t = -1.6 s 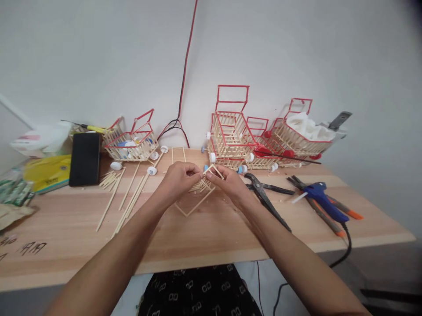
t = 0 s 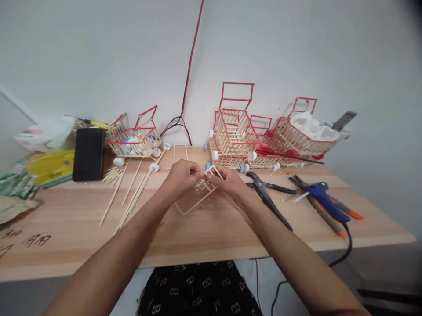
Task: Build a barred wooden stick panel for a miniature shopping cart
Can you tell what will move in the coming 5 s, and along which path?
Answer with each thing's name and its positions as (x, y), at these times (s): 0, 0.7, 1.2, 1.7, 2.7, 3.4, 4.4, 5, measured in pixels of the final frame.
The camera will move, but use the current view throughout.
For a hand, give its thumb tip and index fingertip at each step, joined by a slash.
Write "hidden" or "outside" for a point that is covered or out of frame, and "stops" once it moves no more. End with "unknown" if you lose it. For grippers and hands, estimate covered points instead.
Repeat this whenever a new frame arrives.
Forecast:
barred wooden stick frame: (198, 190) (197, 192) (197, 188) (196, 181) (175, 182) (184, 187) (186, 190) (185, 186)
short wooden stick: hidden hidden hidden hidden (207, 186) (196, 185) (197, 185) (220, 163)
left hand: (204, 174)/(201, 181) (202, 176)/(203, 181) (203, 172)/(203, 179) (181, 168)/(176, 159) (164, 178)/(161, 175) (179, 185)/(177, 181) (180, 188)/(180, 185) (177, 184)/(176, 180)
right hand: (206, 175)/(206, 177) (206, 178)/(209, 180) (207, 176)/(210, 180) (210, 169)/(208, 173) (211, 186)/(211, 190) (197, 186)/(196, 189) (198, 189)/(199, 193) (221, 166)/(220, 172)

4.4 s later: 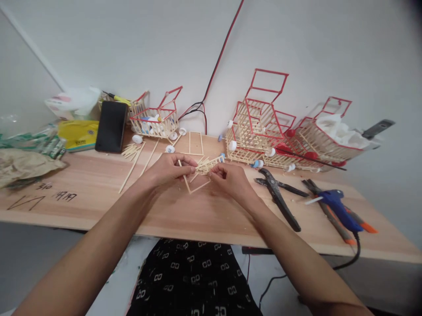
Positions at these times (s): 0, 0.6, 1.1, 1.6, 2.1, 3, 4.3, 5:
barred wooden stick frame: (202, 173) (203, 168) (204, 173) (207, 175) (209, 186) (222, 180) (224, 186) (225, 187)
short wooden stick: (211, 171) (238, 152) (262, 168) (262, 179) hidden hidden hidden hidden
left hand: (197, 170)/(196, 167) (195, 165)/(194, 162) (195, 169)/(194, 166) (194, 171)/(194, 166) (196, 178)/(198, 174) (236, 200)/(229, 192) (231, 200)/(229, 201) (236, 205)/(229, 200)
right hand: (212, 175)/(213, 179) (239, 155)/(237, 161) (263, 170)/(260, 173) (266, 181)/(260, 186) (244, 180)/(239, 188) (255, 191)/(247, 195) (255, 189)/(247, 186) (233, 198)/(231, 197)

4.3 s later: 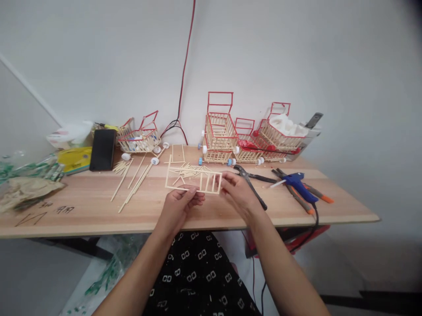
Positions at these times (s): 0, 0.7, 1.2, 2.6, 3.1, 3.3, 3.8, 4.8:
barred wooden stick frame: (194, 180) (195, 180) (195, 179) (195, 178) (195, 178) (197, 179) (196, 182) (184, 181)
left hand: (198, 188)/(199, 190) (203, 192)/(200, 190) (202, 189)/(199, 190) (202, 188)/(200, 191) (201, 188)/(197, 191) (202, 188)/(201, 193) (201, 175)/(204, 169) (190, 171)/(193, 174)
right hand: (218, 178)/(215, 178) (201, 187)/(202, 188) (202, 186)/(201, 188) (203, 184)/(203, 190) (212, 180)/(207, 183) (214, 179)/(211, 181) (214, 179)/(210, 181) (221, 168)/(216, 170)

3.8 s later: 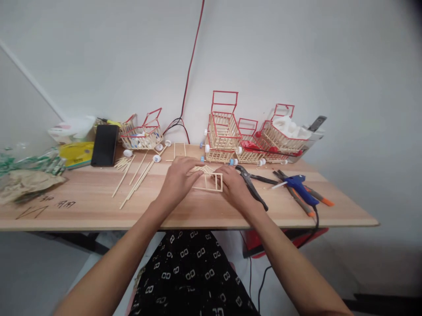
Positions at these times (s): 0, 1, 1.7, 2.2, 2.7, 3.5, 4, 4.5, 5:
barred wooden stick frame: (198, 181) (186, 180) stops
black cutting pliers: (250, 183) (250, 183) (250, 183) (250, 183) (249, 181) (237, 170) (233, 179) (233, 191) (229, 196)
short wooden stick: hidden (223, 167) (220, 171) (213, 177) (202, 176) (219, 183) (221, 191) (210, 182) (210, 185)
left hand: (204, 173)/(208, 168) (192, 169)/(195, 173) (210, 169)/(210, 163) (214, 181)/(213, 176) (204, 178)/(204, 177) (224, 190)/(222, 196) (224, 195)/(225, 203) (211, 186)/(211, 194) (213, 188)/(210, 199)
right hand: (216, 178)/(212, 180) (224, 168)/(218, 170) (220, 172)/(214, 173) (215, 179)/(209, 185) (247, 186)/(255, 184) (242, 176)/(239, 183) (230, 192)/(213, 183) (241, 202)/(225, 198) (234, 211)/(226, 208)

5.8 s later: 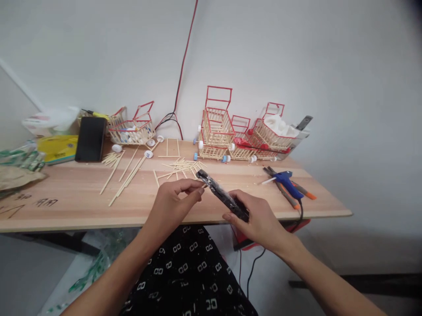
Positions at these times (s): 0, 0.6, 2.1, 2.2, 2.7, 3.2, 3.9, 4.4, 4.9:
black cutting pliers: (222, 195) (229, 197) (229, 173) (228, 172) (222, 172) (225, 173) (230, 179) (231, 181) (231, 182)
short wooden stick: (204, 186) (214, 189) (217, 164) (215, 164) (210, 165) (211, 166) (209, 170) (210, 171) (211, 173)
left hand: (203, 190)/(205, 198) (212, 194)/(218, 196) (213, 168)/(222, 169) (212, 166)/(218, 167) (210, 167)/(214, 172) (210, 168)/(214, 168) (213, 173)/(210, 182) (215, 175)/(212, 183) (216, 176)/(212, 183)
right hand: (222, 214)/(225, 201) (228, 217)/(229, 198) (227, 185)/(232, 192) (226, 181)/(231, 190) (221, 180)/(226, 192) (224, 183)/(228, 190) (227, 191)/(234, 183) (228, 194)/(238, 188) (229, 196)/(238, 188)

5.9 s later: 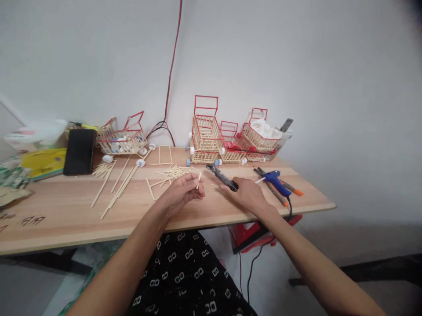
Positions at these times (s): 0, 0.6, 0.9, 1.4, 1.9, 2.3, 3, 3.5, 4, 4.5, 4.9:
barred wooden stick frame: (169, 185) (169, 185) (169, 185) (169, 185) (169, 186) (169, 186) (167, 180) (168, 176) (169, 166) (174, 163) (174, 155)
short wooden stick: (198, 181) (188, 186) (196, 195) (188, 175) (182, 180) (181, 180) (184, 174) (185, 173) (194, 168) hidden hidden
left hand: (203, 180)/(203, 181) (191, 184)/(191, 186) (197, 194)/(193, 198) (169, 177)/(170, 175) (166, 179)/(167, 182) (166, 177)/(168, 181) (168, 171)/(169, 175) (171, 169)/(170, 173) (164, 162)/(166, 163) (167, 156)/(169, 157) (164, 152)/(167, 153)
right hand: (220, 186)/(233, 190) (214, 185)/(219, 170) (201, 197)/(194, 195) (187, 172)/(190, 176) (183, 177)/(187, 181) (184, 175)/(187, 180) (187, 171)/(188, 174) (188, 169)/(189, 172) (195, 166)/(198, 171) (193, 155)/(190, 166) (185, 161)/(182, 169)

